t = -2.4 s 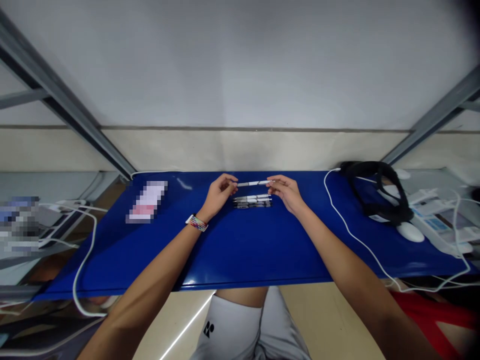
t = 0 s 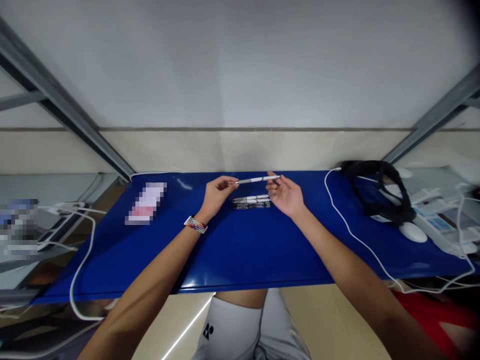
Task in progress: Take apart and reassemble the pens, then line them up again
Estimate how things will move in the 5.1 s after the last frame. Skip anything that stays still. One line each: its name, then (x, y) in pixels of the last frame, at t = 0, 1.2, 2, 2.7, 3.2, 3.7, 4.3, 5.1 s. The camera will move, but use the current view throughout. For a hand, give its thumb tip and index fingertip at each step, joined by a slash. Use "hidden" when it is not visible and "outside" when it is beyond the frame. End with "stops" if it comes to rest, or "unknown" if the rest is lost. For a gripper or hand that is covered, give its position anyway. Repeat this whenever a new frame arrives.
white pen with grey grip: (257, 179) (256, 181) (256, 180) (255, 181) (253, 193) (254, 195) (254, 198) (253, 199)
left hand: (239, 185)/(238, 182) (240, 186)/(239, 182) (240, 186)/(238, 182) (238, 186)/(236, 183) (240, 194)/(242, 196) (242, 197)/(243, 198) (242, 200)/(242, 201) (246, 198)/(245, 199)
right hand: (279, 176)/(270, 175) (276, 178)/(274, 175) (276, 177)/(273, 174) (271, 180)/(268, 177) (266, 191)/(260, 190) (265, 192)/(261, 195) (264, 196)/(261, 199) (257, 201)/(255, 198)

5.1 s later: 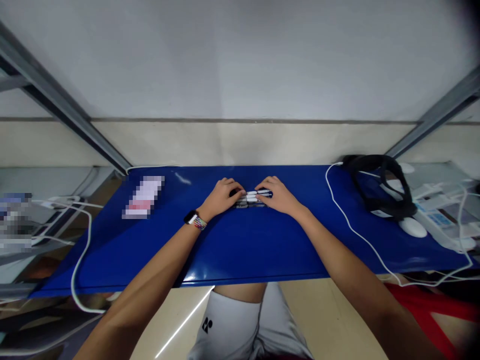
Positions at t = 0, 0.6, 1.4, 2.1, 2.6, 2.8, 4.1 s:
dark translucent pen: (251, 204) (250, 203) (252, 180) (251, 180) (251, 179) stops
left hand: (246, 191)/(245, 193) (241, 184)/(242, 189) (245, 185)/(246, 183) (240, 181)/(242, 181) (238, 178)/(236, 188) (237, 175)/(237, 189) (239, 181)/(237, 173)
right hand: (257, 195)/(255, 192) (253, 213)/(254, 211) (260, 181)/(261, 184) (264, 179)/(264, 178) (264, 180)/(264, 177) (263, 180)/(263, 177) (266, 177)/(266, 175)

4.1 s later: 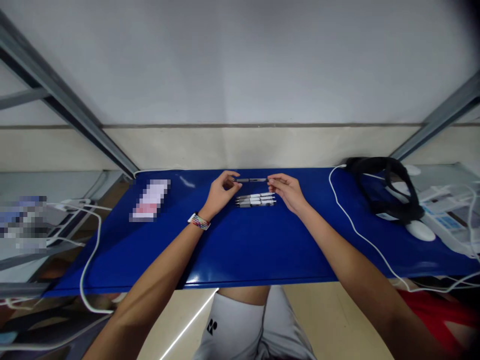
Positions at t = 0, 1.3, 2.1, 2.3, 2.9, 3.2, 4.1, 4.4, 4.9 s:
left hand: (242, 184)/(240, 177) (235, 178)/(235, 177) (234, 177)/(235, 179) (234, 177)/(234, 179) (235, 176)/(234, 181) (234, 176)/(234, 181) (236, 176)/(230, 197) (237, 177)/(233, 193) (240, 181)/(239, 179)
right hand: (269, 180)/(269, 179) (278, 176)/(278, 175) (282, 175)/(282, 174) (282, 174)/(282, 174) (283, 175)/(282, 174) (282, 174)/(282, 174) (270, 183)/(271, 179) stops

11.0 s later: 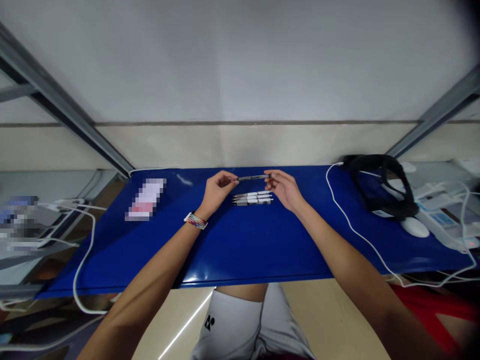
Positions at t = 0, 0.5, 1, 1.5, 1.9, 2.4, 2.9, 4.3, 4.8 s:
dark translucent pen: (253, 177) (252, 189) stops
dark translucent pen: (252, 204) (252, 204) (252, 204) (252, 204) (252, 204) (252, 204) (250, 206) (250, 188) (253, 182)
left hand: (240, 182)/(236, 179) (241, 190)/(244, 191) (240, 192)/(243, 194) (237, 180)/(243, 182) (235, 179)/(243, 181) (235, 179)/(242, 184) (234, 179)/(239, 185) (247, 184)/(248, 189) (240, 182)/(242, 181)
right hand: (272, 175)/(268, 173) (265, 187)/(260, 187) (266, 188)/(262, 191) (269, 180)/(264, 181) (267, 184)/(261, 181) (263, 187)/(257, 185) (253, 204)/(252, 205) (258, 189)/(257, 191) (267, 179)/(266, 179)

